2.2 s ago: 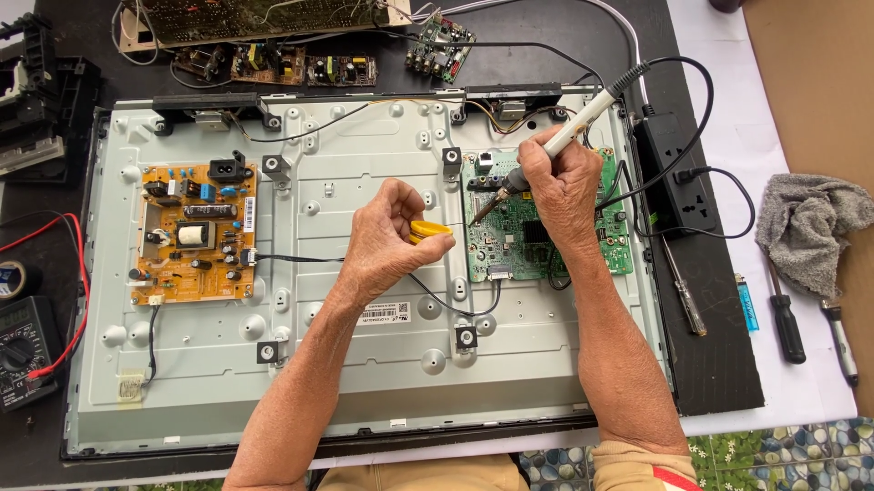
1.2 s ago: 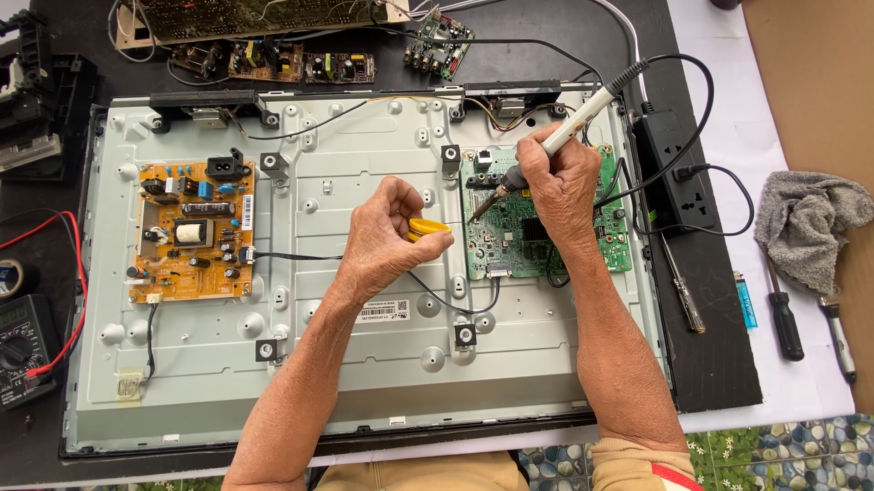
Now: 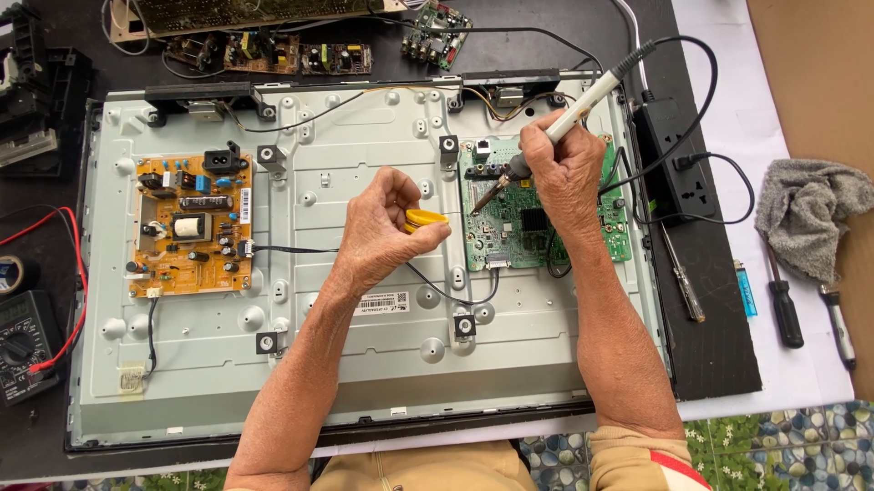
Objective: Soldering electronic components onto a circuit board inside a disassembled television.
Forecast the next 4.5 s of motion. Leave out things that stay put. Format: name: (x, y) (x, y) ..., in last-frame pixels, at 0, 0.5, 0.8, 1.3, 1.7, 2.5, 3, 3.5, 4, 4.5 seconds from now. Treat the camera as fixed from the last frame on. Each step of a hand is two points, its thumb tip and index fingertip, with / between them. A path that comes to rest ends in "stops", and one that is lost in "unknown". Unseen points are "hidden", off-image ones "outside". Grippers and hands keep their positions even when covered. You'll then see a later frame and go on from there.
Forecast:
white and gray soldering iron: (559, 130) (565, 134) (596, 152) (645, 234) (648, 253) (640, 258) (640, 258) stops
yellow solder wire spool: (425, 220) (452, 250) (456, 248) (461, 250) (462, 252) (465, 254) (464, 254) (463, 255) (461, 249) (461, 246)
left hand: (445, 232)/(419, 198) (466, 268)/(452, 223) (467, 268)/(451, 224) (476, 272)/(458, 231) (478, 276)/(461, 234) (480, 276)/(462, 235) (480, 276)/(462, 235) (476, 277)/(461, 235) (476, 272)/(458, 232) (475, 267)/(456, 229)
right hand: (519, 124)/(518, 145) (525, 140)/(527, 157) (548, 160)/(554, 172) (591, 220)/(595, 224) (591, 234)/(602, 237) (581, 235)/(595, 239) stops

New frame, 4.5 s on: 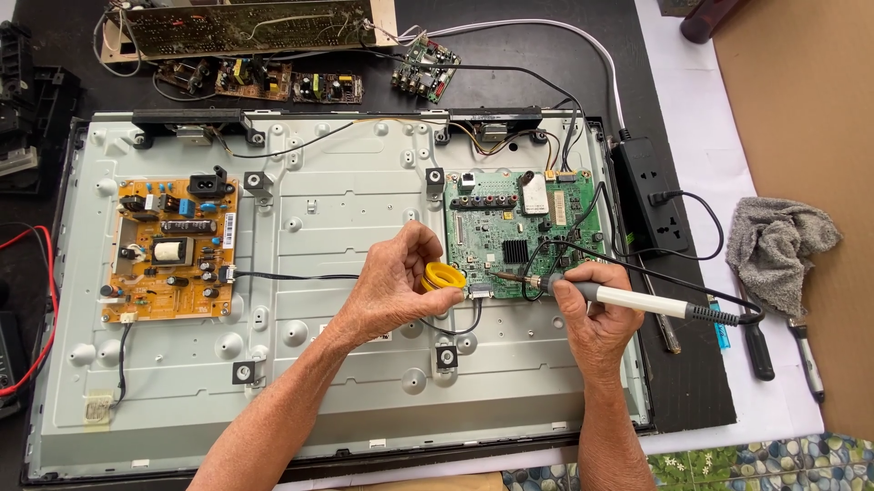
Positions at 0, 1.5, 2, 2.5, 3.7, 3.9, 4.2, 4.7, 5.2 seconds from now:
yellow solder wire spool: (444, 278) (447, 280) (449, 279) (454, 287) stops
left hand: (458, 299)/(439, 260) (459, 301)/(440, 262) (465, 302)/(445, 263) (468, 309)/(451, 268) (466, 310)/(452, 269) (467, 310)/(453, 269) (468, 312)/(453, 270) (469, 304)/(450, 264) (473, 309)/(457, 267)

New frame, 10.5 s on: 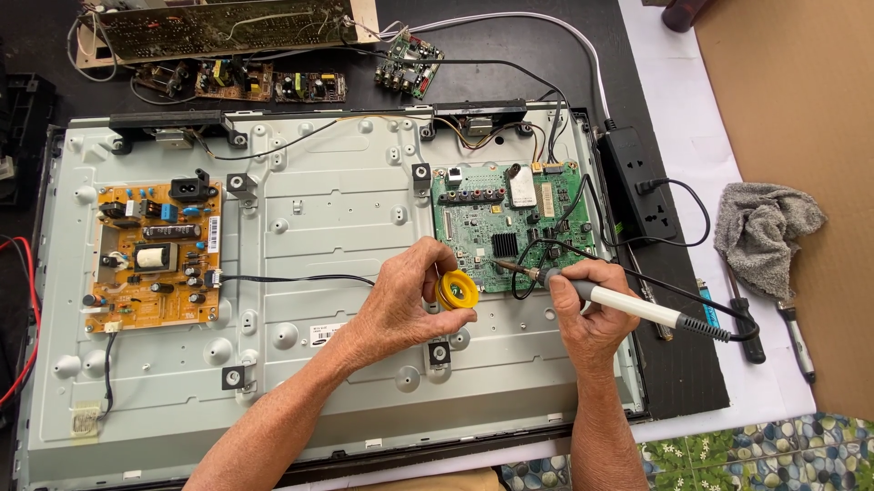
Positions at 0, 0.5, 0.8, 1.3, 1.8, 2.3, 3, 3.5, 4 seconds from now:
white and gray soldering iron: (605, 297) (606, 299) (607, 299) (606, 301) (605, 300) (605, 300) (656, 323) (662, 335) (677, 333)
right hand: (559, 269)/(569, 274) (558, 272)/(569, 278) (558, 273)/(568, 280) (557, 274)/(567, 280) (557, 272)/(567, 279) (559, 271)/(568, 277) (632, 293)/(633, 301) (647, 308)/(664, 298) (666, 305)/(674, 294)

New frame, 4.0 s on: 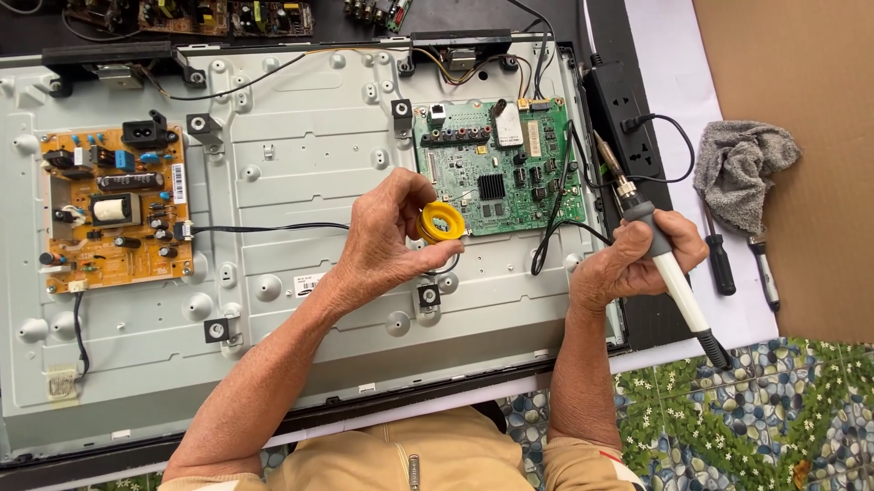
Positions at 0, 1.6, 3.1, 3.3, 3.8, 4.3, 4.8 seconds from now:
white and gray soldering iron: (662, 259) hidden (615, 267) (610, 267) stops
yellow solder wire spool: (441, 222) (446, 226) (501, 222) stops
left hand: (459, 239)/(434, 199) (461, 246)/(436, 202) (509, 244)/(507, 200) stops

